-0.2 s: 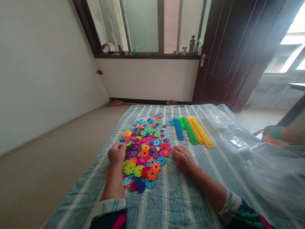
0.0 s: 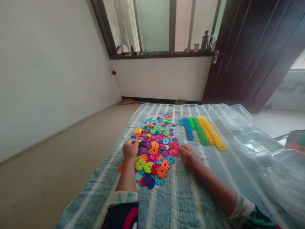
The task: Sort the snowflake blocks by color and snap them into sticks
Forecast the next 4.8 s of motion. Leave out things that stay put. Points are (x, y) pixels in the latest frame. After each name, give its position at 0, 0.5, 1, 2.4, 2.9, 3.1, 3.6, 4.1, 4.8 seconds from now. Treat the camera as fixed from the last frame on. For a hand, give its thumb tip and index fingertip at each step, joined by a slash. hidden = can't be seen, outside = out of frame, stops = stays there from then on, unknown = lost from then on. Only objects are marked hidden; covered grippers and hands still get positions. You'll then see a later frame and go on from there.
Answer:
left hand: (137, 141)/(139, 141) (152, 143)/(153, 140) (169, 151)/(169, 147) (155, 151)/(158, 147) (146, 164)/(149, 161) (151, 158)/(156, 154) (147, 167)/(149, 163) (149, 159)/(153, 155) (152, 155)/(152, 155)

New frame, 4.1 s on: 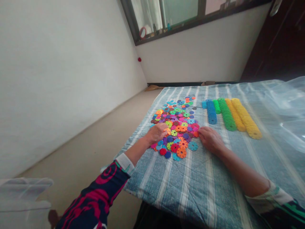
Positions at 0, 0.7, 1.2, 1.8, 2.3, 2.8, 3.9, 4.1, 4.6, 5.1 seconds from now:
small stack of lime green snowflake blocks: hidden hidden hidden hidden (169, 120) (184, 123) (183, 129) (183, 129) (178, 129) (170, 123)
left hand: (166, 133)/(169, 131) (168, 131)/(169, 131) (184, 144)/(185, 136) (175, 132)/(178, 129) (171, 134)/(172, 135) (182, 125)/(184, 124) (183, 127)/(182, 126) (181, 127)/(182, 125) (177, 127)/(177, 126) (168, 122)/(168, 121)

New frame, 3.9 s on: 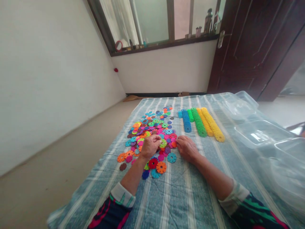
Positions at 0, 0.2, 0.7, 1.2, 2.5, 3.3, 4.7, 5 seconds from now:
green snowflake block: hidden hidden hidden hidden (163, 125) (201, 127) hidden hidden
small stack of lime green snowflake blocks: (163, 144) (162, 143) (158, 144) (149, 138) (144, 139) (144, 137) (152, 142) (151, 142)
left hand: (162, 141)/(162, 140) (161, 141)/(161, 139) (156, 142)/(157, 141) (147, 138)/(147, 136) (140, 137)/(142, 136) (141, 135)/(142, 135) (150, 138)/(150, 136) (147, 138)/(146, 134)
right hand: (177, 143)/(176, 146) (177, 144)/(175, 146) (177, 144)/(175, 146) (177, 145)/(175, 146) (165, 128)/(161, 126) (203, 126)/(199, 127) (154, 144)/(149, 139) (153, 142)/(150, 140)

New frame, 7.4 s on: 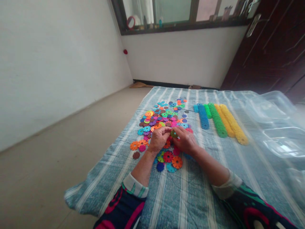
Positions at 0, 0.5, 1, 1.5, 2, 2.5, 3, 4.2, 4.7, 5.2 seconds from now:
pile of mixed-color snowflake blocks: (164, 130) (164, 130) (164, 130) (164, 130) (164, 130) (164, 130) (164, 130) (161, 124) stops
small stack of lime green snowflake blocks: (174, 133) (163, 157) (173, 134) (174, 132) (172, 133) (169, 135) (175, 130) (190, 123) stops
lime green snowflake block: (161, 157) (161, 157) (161, 157) (162, 153) (166, 143) (169, 134) hidden hidden hidden hidden
left hand: (171, 133)/(173, 130) (161, 130)/(163, 130) (165, 145)/(165, 145) (162, 153)/(162, 150) (168, 139)/(166, 140) (168, 131)/(168, 132) (170, 132)/(170, 132) (179, 140)/(183, 134) (181, 135)/(182, 128) (190, 147)/(192, 142)
right hand: (174, 136)/(171, 132) (163, 164)/(162, 160) (171, 138)/(170, 134) (171, 136)/(171, 130) (169, 138)/(168, 132) (167, 138)/(165, 133) (174, 133)/(171, 128) (186, 123)/(187, 120) stops

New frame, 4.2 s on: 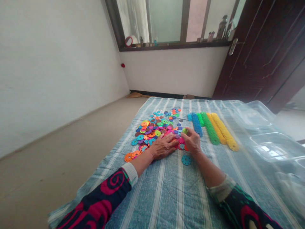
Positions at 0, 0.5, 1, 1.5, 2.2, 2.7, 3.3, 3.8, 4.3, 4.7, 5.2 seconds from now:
small stack of lime green snowflake blocks: (185, 132) (186, 132) (187, 131) (186, 131) (185, 132) (178, 130) (182, 112) stops
left hand: (176, 150)/(179, 143) (177, 144)/(178, 137) (186, 156)/(188, 151) (153, 167)/(151, 149) (168, 149)/(161, 135) (177, 140)/(173, 132) (171, 140)/(172, 133) stops
right hand: (181, 133)/(183, 129) (182, 132)/(184, 129) (183, 132)/(184, 129) (183, 132)/(183, 130) (182, 132)/(182, 130) (176, 134)/(175, 131) (182, 116)/(181, 114) (182, 114)/(182, 113) (180, 115)/(179, 112) (182, 116)/(180, 115) (173, 120)/(172, 120)

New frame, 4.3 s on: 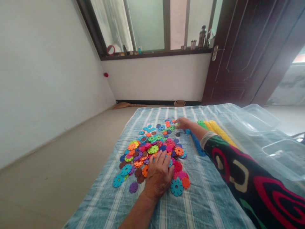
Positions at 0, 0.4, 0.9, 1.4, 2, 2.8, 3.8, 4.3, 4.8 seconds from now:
lime green snowflake block: (153, 149) (153, 149) (153, 149) (153, 149) (153, 149) (151, 148) (179, 125) stops
left hand: (172, 165)/(172, 156) (172, 166)/(172, 156) (172, 165)/(170, 156) (172, 164)/(169, 164) (168, 166)/(169, 173) stops
right hand: (177, 127)/(175, 124) (179, 128)/(176, 127) (169, 135)/(169, 136) unknown

